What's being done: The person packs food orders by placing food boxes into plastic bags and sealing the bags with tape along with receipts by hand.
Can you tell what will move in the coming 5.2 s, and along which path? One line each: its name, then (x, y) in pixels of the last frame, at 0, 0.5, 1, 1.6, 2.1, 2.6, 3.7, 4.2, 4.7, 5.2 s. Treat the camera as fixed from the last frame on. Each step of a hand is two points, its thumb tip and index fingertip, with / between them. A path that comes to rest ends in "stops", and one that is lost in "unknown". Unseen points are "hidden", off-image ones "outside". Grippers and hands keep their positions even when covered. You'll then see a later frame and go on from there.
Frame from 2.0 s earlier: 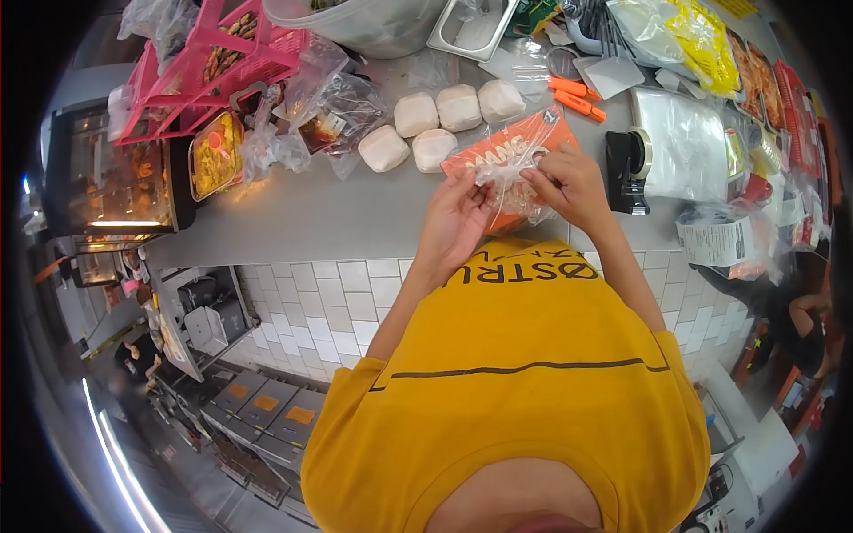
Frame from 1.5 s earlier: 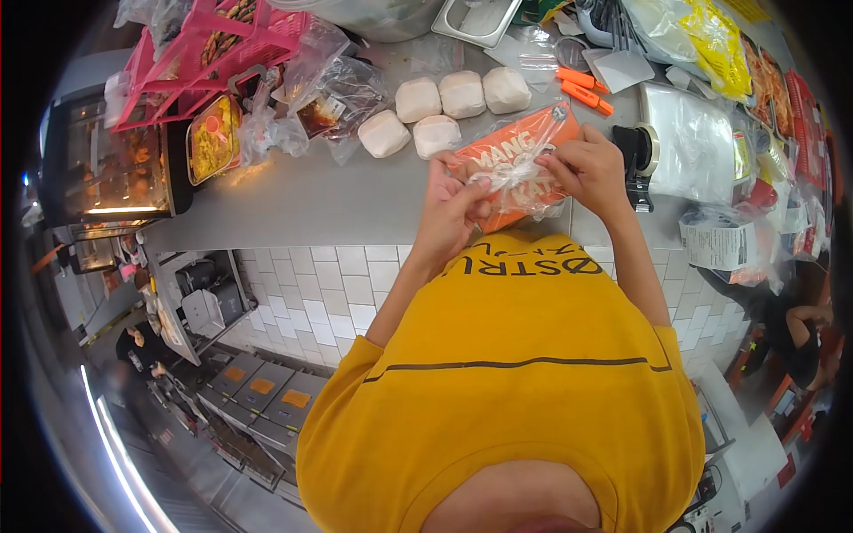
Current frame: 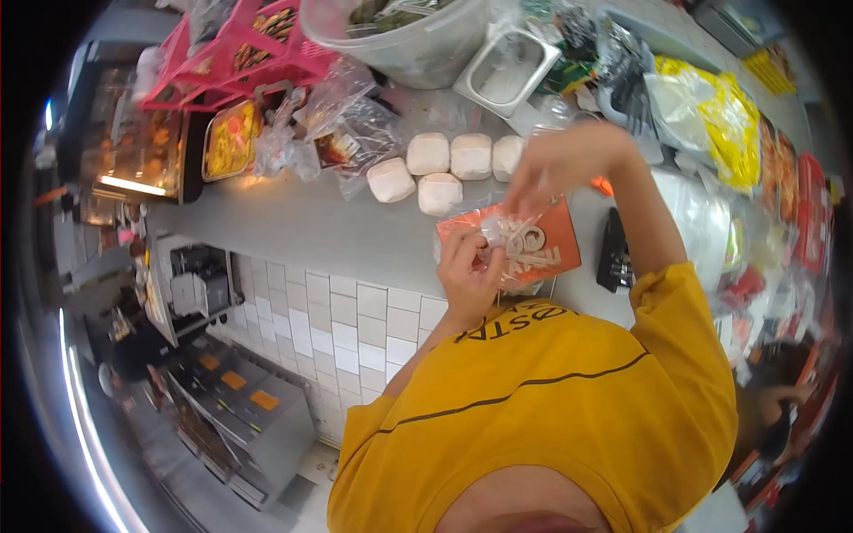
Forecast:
orange food box in clear plastic bag: (513, 245) (512, 249) (566, 297) (769, 335) (769, 314) (768, 318) (768, 329) (761, 319) (756, 312) (760, 319)
bag of food boxes with receipt: (749, 320) (749, 320) (749, 320) (749, 320) (749, 320) (728, 353) (733, 359) (734, 363) (728, 362) (727, 358)
small white zip tie: hidden hidden (656, 221) (726, 400) (741, 376) (753, 353) (748, 364) (750, 383) hidden hidden
left hand: (498, 244)/(489, 240) (495, 256)/(502, 254) (519, 304)/(531, 283) (810, 300)/(797, 299) (752, 348)/(764, 335) (754, 347)/(759, 336) (758, 356)/(763, 346) (750, 358)/(759, 342) (754, 350)/(758, 340) (762, 350)/(757, 339)
right hand: (530, 209)/(512, 209) (494, 79)/(499, 75) (664, 242)/(669, 230) (723, 411)/(726, 405) (746, 370)/(746, 362) (750, 360)/(751, 353) (747, 369)/(746, 360) (751, 382)/(750, 378) (748, 378)/(749, 373) (749, 367)/(751, 367)

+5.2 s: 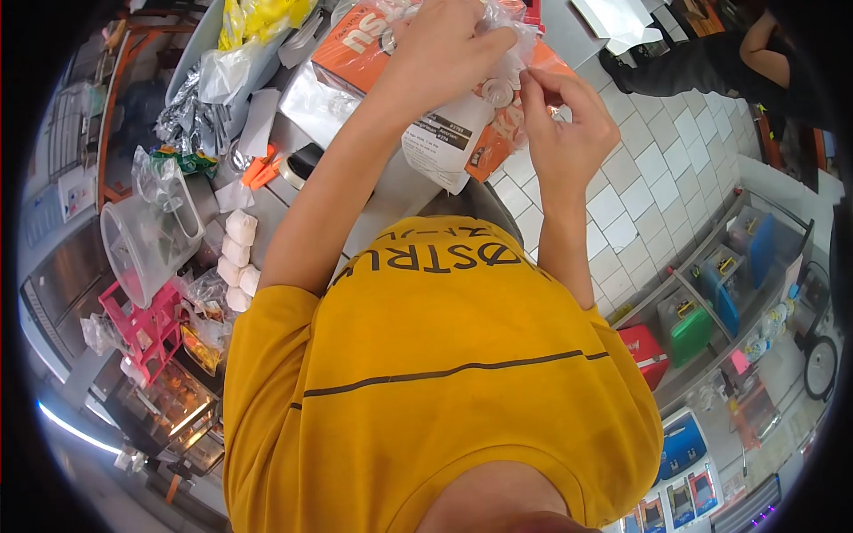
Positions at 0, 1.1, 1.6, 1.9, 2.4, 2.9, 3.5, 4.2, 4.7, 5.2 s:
orange food box in clear plastic bag: (386, 47) (393, 59) outside (383, 0) (356, 21) (346, 20) (350, 14) (343, 16) hidden hidden
bag of food boxes with receipt: (486, 120) (471, 109) (476, 106) (479, 114) (479, 113) (472, 114) (469, 108) (462, 109) (456, 120) (449, 133)
small white zip tie: hidden hidden hidden (466, 38) (474, 22) hidden hidden hidden hidden hidden
left hand: (502, 35)/(469, 43) (477, 24)/(479, 20) (459, 20)/(461, 11) (457, 17)/(462, 8) (465, 13)/outside (471, 14)/outside (473, 14)/outside (461, 13)/(465, 3) unknown
right hand: (532, 80)/(535, 75) (502, 53)/(506, 45) (498, 56)/(481, 41) (481, 53)/(470, 37) (479, 40)/(474, 31) (483, 38)/(487, 42) (482, 40)/(485, 43) (470, 36)/(472, 39) unknown

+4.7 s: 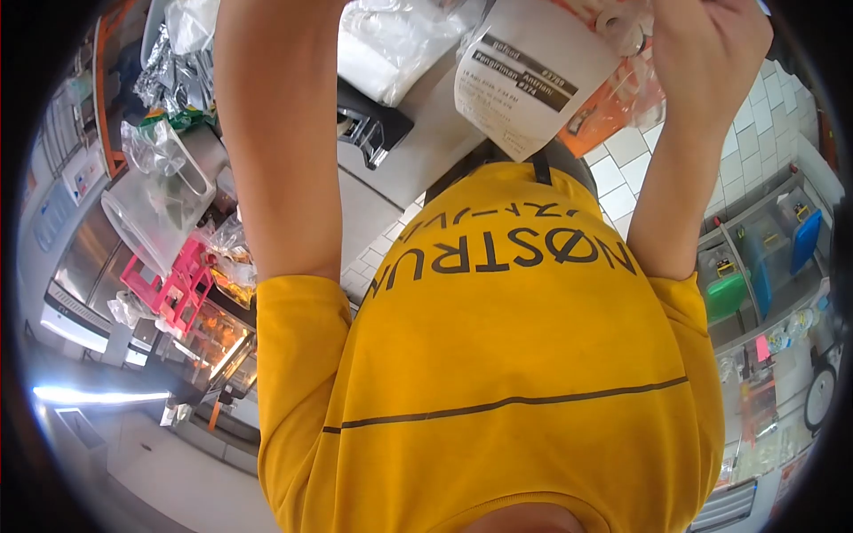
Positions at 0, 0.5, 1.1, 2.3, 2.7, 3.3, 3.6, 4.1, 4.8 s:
bag of food boxes with receipt: (565, 68) (560, 87) (594, 112) hidden hidden hidden hidden hidden hidden

